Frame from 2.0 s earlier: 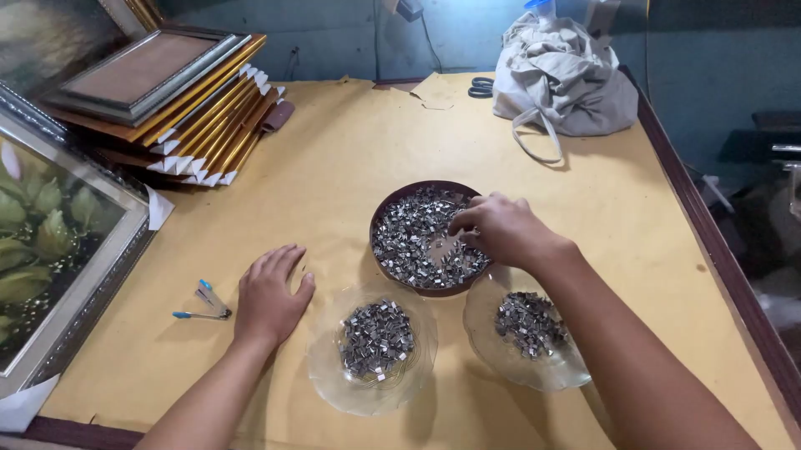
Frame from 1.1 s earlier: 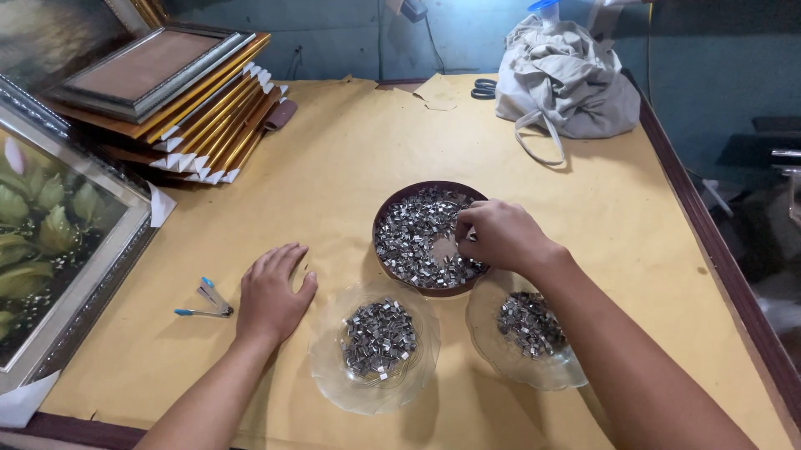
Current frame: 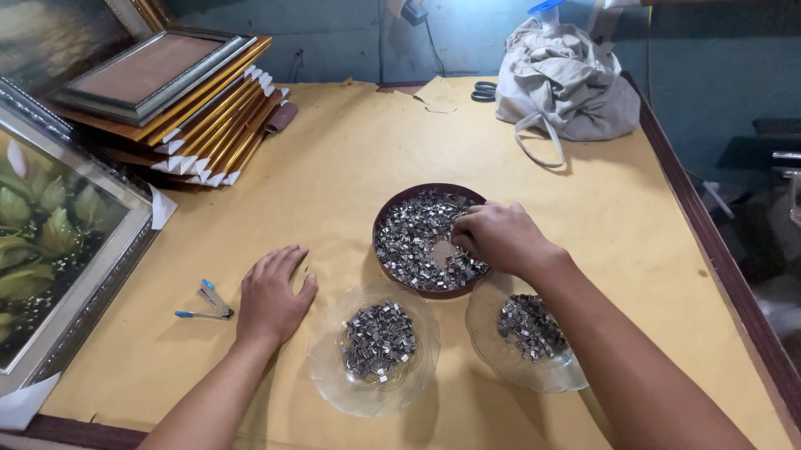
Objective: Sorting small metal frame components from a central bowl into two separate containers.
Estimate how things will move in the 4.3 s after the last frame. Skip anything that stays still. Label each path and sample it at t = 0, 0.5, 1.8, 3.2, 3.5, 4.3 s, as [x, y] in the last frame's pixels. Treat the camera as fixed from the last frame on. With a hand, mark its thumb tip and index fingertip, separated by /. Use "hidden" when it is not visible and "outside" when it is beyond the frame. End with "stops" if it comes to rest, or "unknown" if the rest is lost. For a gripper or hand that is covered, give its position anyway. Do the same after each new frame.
right hand: [458, 241]/[459, 240] [451, 255]/[452, 252] [457, 251]/[438, 253] [493, 244]/[485, 241] [465, 238]/[446, 237] [476, 244]/[475, 241]

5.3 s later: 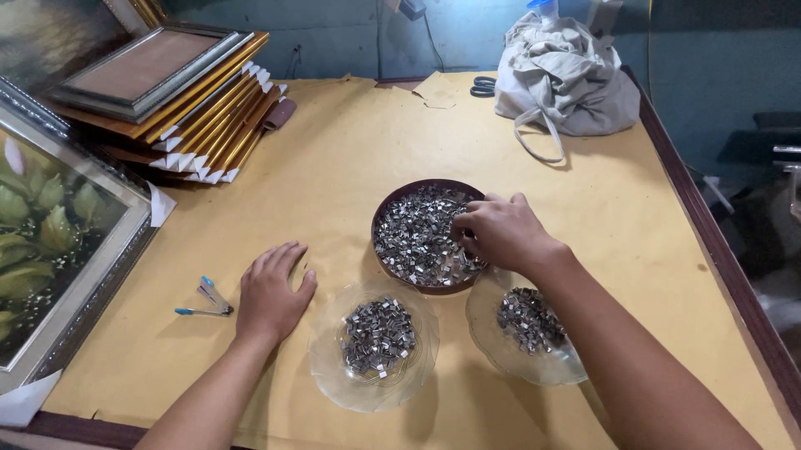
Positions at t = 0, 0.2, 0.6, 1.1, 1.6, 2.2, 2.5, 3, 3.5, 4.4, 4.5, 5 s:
right hand: [466, 243]/[458, 236] [461, 258]/[452, 257] [461, 252]/[465, 247] [468, 243]/[463, 240] [459, 252]/[461, 244] [452, 249]/[451, 249] [459, 255]/[457, 253] [457, 261]/[457, 259] [461, 233]/[452, 229] [457, 269]/[448, 270] [458, 265]/[451, 264] [457, 253]/[458, 250]

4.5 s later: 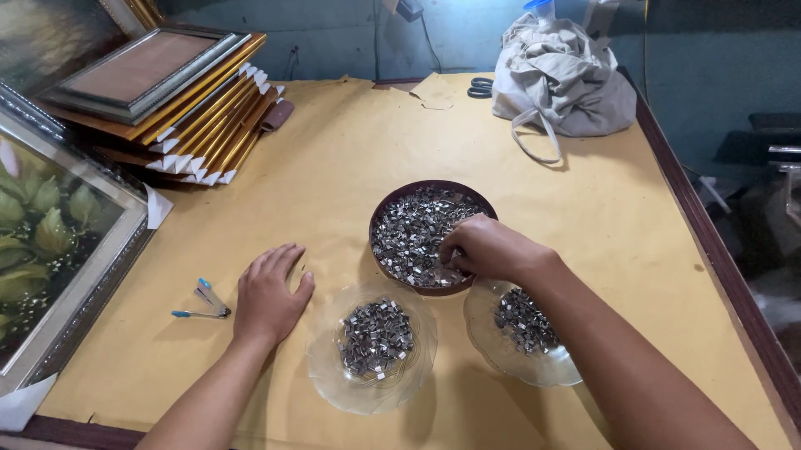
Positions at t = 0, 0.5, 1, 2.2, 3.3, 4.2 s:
right hand: [455, 266]/[449, 265] [454, 254]/[455, 251] [442, 229]/[447, 245] [443, 248]/[455, 246] [437, 244]/[407, 236] [451, 246]/[454, 242]

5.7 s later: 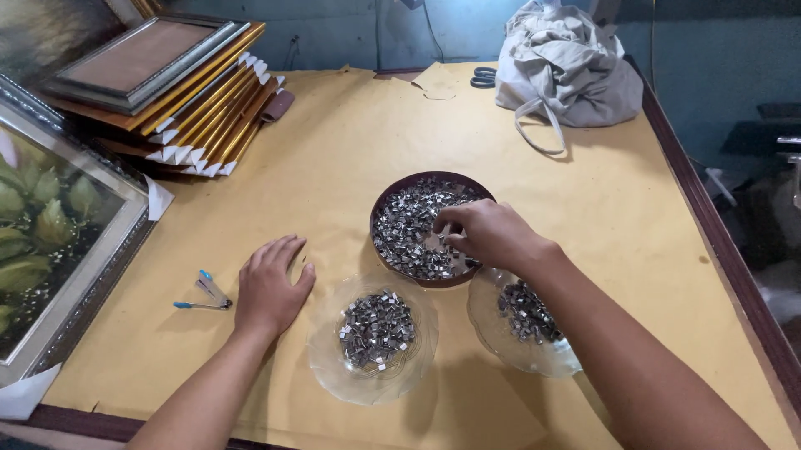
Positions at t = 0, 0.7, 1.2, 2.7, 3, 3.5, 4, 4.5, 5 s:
right hand: [451, 242]/[440, 229] [449, 244]/[452, 242] [453, 255]/[463, 251] [452, 239]/[460, 239] [457, 237]/[456, 239] [457, 267]/[463, 263] [457, 225]/[453, 224] [458, 256]/[463, 255] [458, 237]/[461, 236]

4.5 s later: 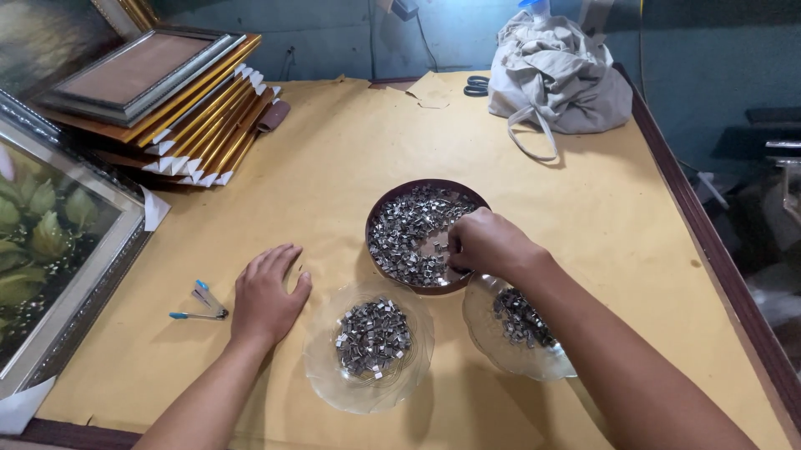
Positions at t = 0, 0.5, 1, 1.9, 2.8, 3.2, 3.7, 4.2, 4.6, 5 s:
pinch of small silver metal clips: hidden hidden [447, 249] [443, 252] [453, 225] [443, 248] [442, 232] [436, 228] [445, 234] [447, 235]
right hand: [452, 262]/[457, 261] [452, 244]/[455, 242] [452, 254]/[457, 252] [455, 253]/[448, 255] [452, 231]/[455, 227] [454, 246]/[444, 248] [445, 241]/[448, 234] [438, 231]/[439, 225] [444, 231]/[448, 231] [452, 230]/[443, 228]

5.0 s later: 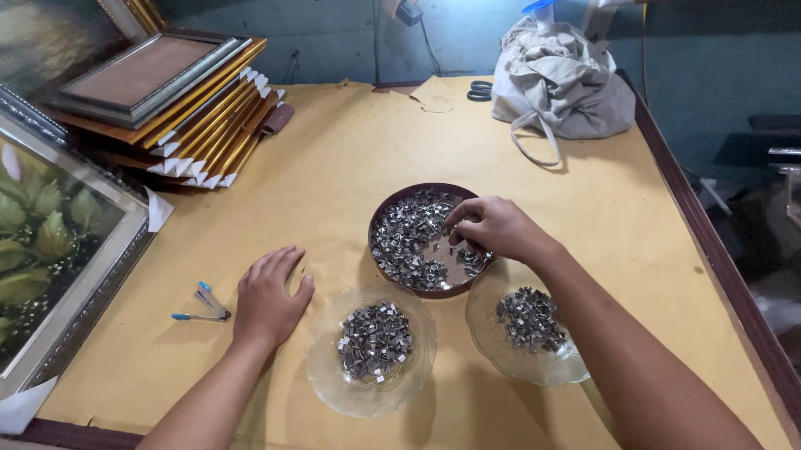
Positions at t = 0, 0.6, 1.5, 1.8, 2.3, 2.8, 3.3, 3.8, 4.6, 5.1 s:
pinch of small silver metal clips: [451, 239] [447, 236] [435, 237] [364, 311] hidden hidden hidden hidden hidden hidden
right hand: [456, 234]/[446, 231] [450, 243]/[456, 239] [437, 241]/[445, 239] [378, 301]/[361, 304] [459, 265]/[453, 252] [478, 257]/[473, 274] [466, 271]/[463, 268] [456, 253]/[457, 247] [452, 250]/[451, 251] [456, 261]/[466, 258]

